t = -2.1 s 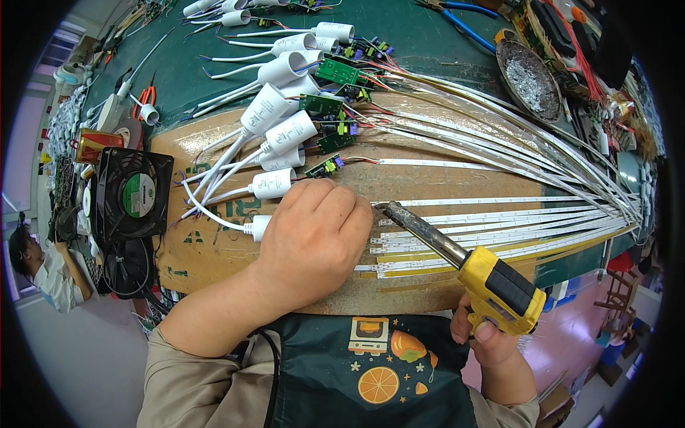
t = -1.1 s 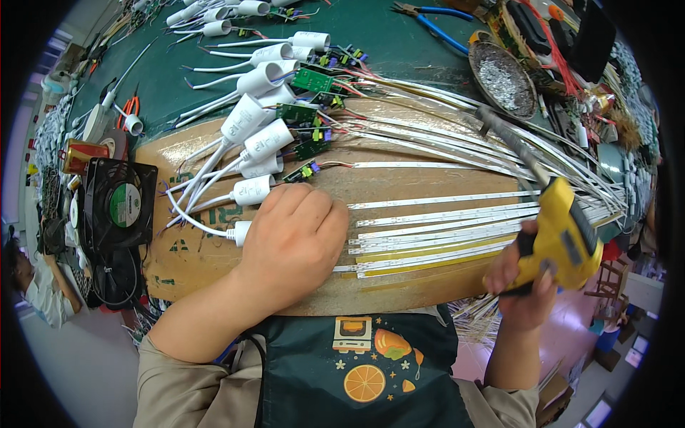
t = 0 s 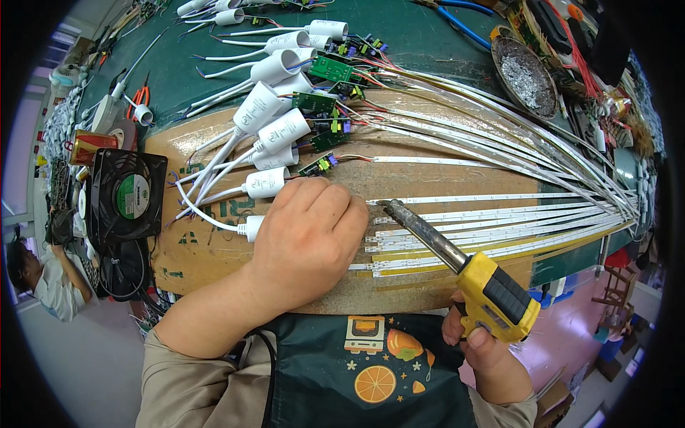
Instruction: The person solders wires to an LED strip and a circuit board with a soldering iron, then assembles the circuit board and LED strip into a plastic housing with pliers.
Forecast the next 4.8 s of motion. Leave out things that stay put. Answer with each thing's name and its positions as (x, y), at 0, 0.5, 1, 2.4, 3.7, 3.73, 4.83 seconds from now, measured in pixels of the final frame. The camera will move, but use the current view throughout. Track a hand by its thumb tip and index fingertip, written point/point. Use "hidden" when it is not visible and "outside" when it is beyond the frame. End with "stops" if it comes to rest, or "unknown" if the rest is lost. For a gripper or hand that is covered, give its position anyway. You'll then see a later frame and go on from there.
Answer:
yellow soldering gun: (482, 278) (482, 275) (478, 273) (556, 228) (569, 238) (569, 239) (567, 233)
white end cap with cable and circuit board: (256, 228) (255, 228) (256, 229) (255, 229) hidden hidden (279, 72)
white end cap with cable and circuit board: (230, 17) (230, 17) (230, 17) (230, 17) (230, 17) (230, 17) (230, 1)
long white LED strip: (489, 197) (489, 197) (489, 197) (489, 197) (509, 176) (510, 172) hidden
left hand: (346, 219)/(359, 204) (348, 220)/(363, 204) (350, 219)/(361, 205) (351, 229)/(358, 204) (310, 200)/(319, 165) (310, 185)/(325, 148) (230, 4)/outside
right hand: (469, 341)/(453, 300) (472, 337)/(456, 291) (468, 334)/(455, 291) (534, 295)/(516, 236) (544, 296)/(528, 237) stops

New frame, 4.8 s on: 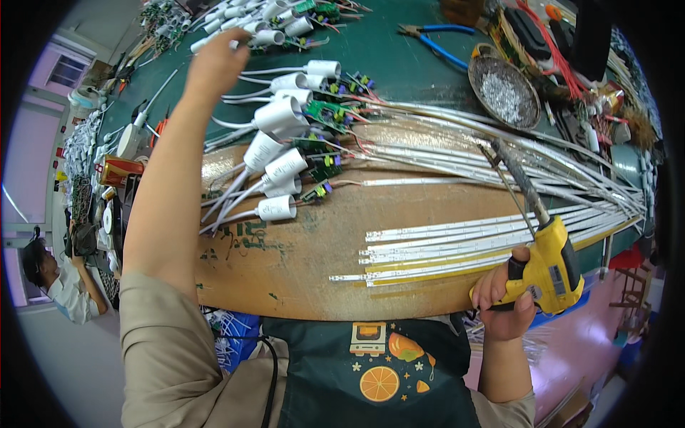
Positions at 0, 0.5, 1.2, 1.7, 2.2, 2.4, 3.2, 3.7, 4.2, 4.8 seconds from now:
yellow soldering gun: (551, 238) (553, 236) (552, 235) (551, 232) (550, 233) (539, 244) (474, 300) (473, 295) stops
white end cap with cable and circuit board: (237, 46) (271, 246) (265, 256) (265, 254) (266, 252) (264, 252) (269, 252) stops
left hand: (237, 48)/(236, 36) (330, 238)/(352, 218) (340, 234)/(346, 220) (345, 232)/(346, 225) (346, 239)/(350, 230) (345, 240)/(352, 231) (344, 251)/(358, 236) unknown
right hand: (530, 297)/(512, 242) (533, 297)/(516, 242) (533, 294)/(515, 242) (532, 292)/(514, 241) (532, 293)/(514, 242) (521, 309)/(504, 254) (459, 350)/(451, 310) (464, 342)/(450, 315) stops

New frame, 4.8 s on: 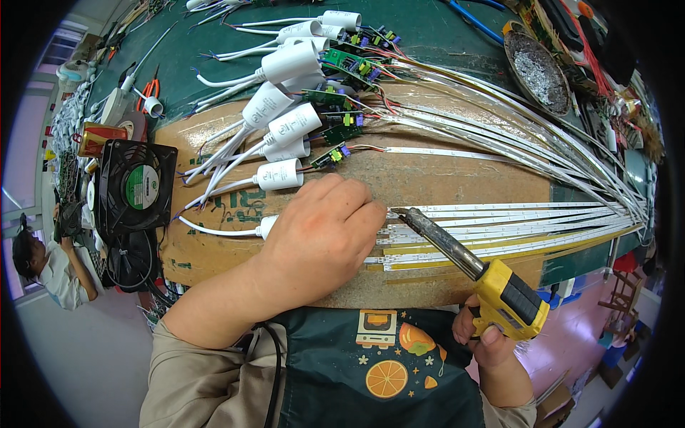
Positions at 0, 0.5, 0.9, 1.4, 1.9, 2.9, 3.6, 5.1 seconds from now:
yellow soldering gun: (496, 284) (496, 282) (509, 280) (509, 284) (511, 284) (507, 285) (504, 281) (496, 287)
white end cap with cable and circuit board: (269, 227) (270, 226) (270, 227) (269, 227) (268, 227) (261, 228) (264, 220) (253, 221)
right hand: (487, 334)/(471, 300) (488, 334)/(472, 295) (498, 335)/(477, 289) (498, 337)/(480, 290) (500, 336)/(482, 291) (495, 334)/(481, 293) (491, 329)/(483, 285) (482, 338)/(471, 298)

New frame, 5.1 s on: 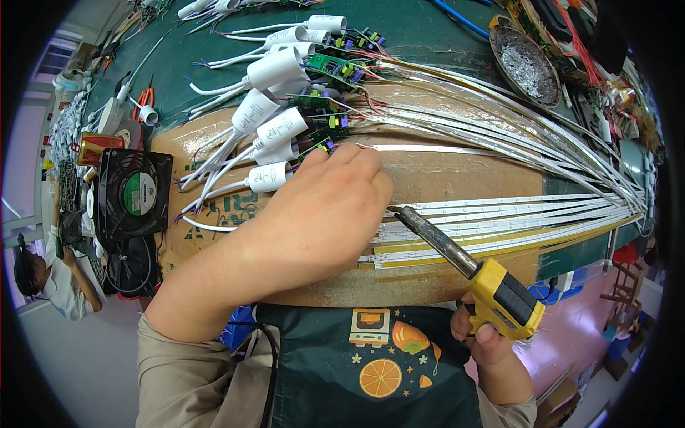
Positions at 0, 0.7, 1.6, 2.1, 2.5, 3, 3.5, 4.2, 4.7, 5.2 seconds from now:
yellow soldering gun: (490, 282) (487, 279) (563, 233) (569, 228) (570, 231) (571, 234) (571, 236) (576, 238) (574, 236) (564, 241)
white end cap with cable and circuit board: (248, 225) (247, 226) (245, 226) (246, 227) (258, 222) (270, 81) (283, 88) stops
white end cap with cable and circuit board: hidden hidden hidden hidden outside outside outside (282, 71) (302, 174) (300, 173)
long white LED strip: (498, 199) (498, 199) (498, 199) (498, 199) (501, 201) (520, 129) (494, 169) stops
left hand: (369, 205)/(369, 198) (368, 204)/(369, 197) (371, 203)/(370, 198) (367, 209)/(369, 196) (312, 232)/(330, 201) (308, 96)/(339, 65) outside unknown
right hand: (477, 334)/(466, 295) (478, 332)/(463, 294) (544, 302)/(521, 241) (551, 292)/(529, 233) (553, 294)/(531, 236) unknown

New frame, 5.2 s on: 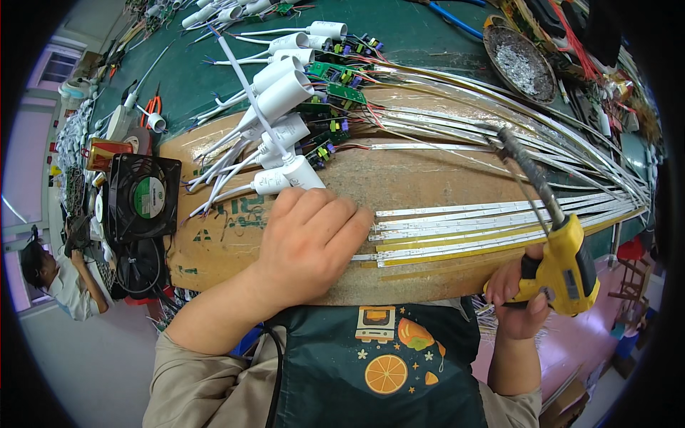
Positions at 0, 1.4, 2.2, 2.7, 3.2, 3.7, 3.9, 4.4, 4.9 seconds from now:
yellow soldering gun: (565, 235) (484, 284) (496, 282) (492, 280) (491, 280) (488, 279) (485, 278) (504, 278) (499, 282)
left hand: (347, 228)/(364, 215) (354, 235)/(368, 218) (353, 240)/(366, 218) unknown
right hand: (543, 304)/(526, 242) (466, 337)/(459, 304) (486, 334)/(469, 290) (485, 330)/(468, 290) (483, 329)/(468, 290) (479, 331)/(463, 296) (477, 330)/(463, 299) (495, 330)/(476, 287) (490, 332)/(474, 289)

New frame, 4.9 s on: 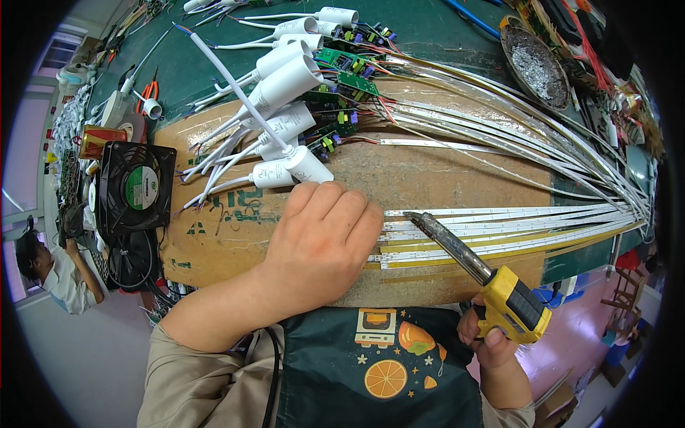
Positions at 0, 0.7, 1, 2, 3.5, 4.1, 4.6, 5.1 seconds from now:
yellow soldering gun: (502, 288) (501, 286) (502, 285) (489, 286) (578, 232) (578, 228) (578, 223) (574, 230)
white end cap with cable and circuit board: (308, 166) (308, 165) (307, 165) (307, 164) (306, 164) (300, 158) (308, 131) (303, 146)
long white LED strip: (505, 209) (505, 209) (505, 209) (505, 209) (505, 209) (506, 213) (531, 155) hidden
right hand: (491, 338)/(475, 293) (490, 335)/(475, 292) (492, 334)/(475, 291) (481, 338)/(467, 300) (558, 294)/(539, 236) (558, 286)/(542, 231) (559, 279)/(544, 230) (557, 284)/(543, 235)

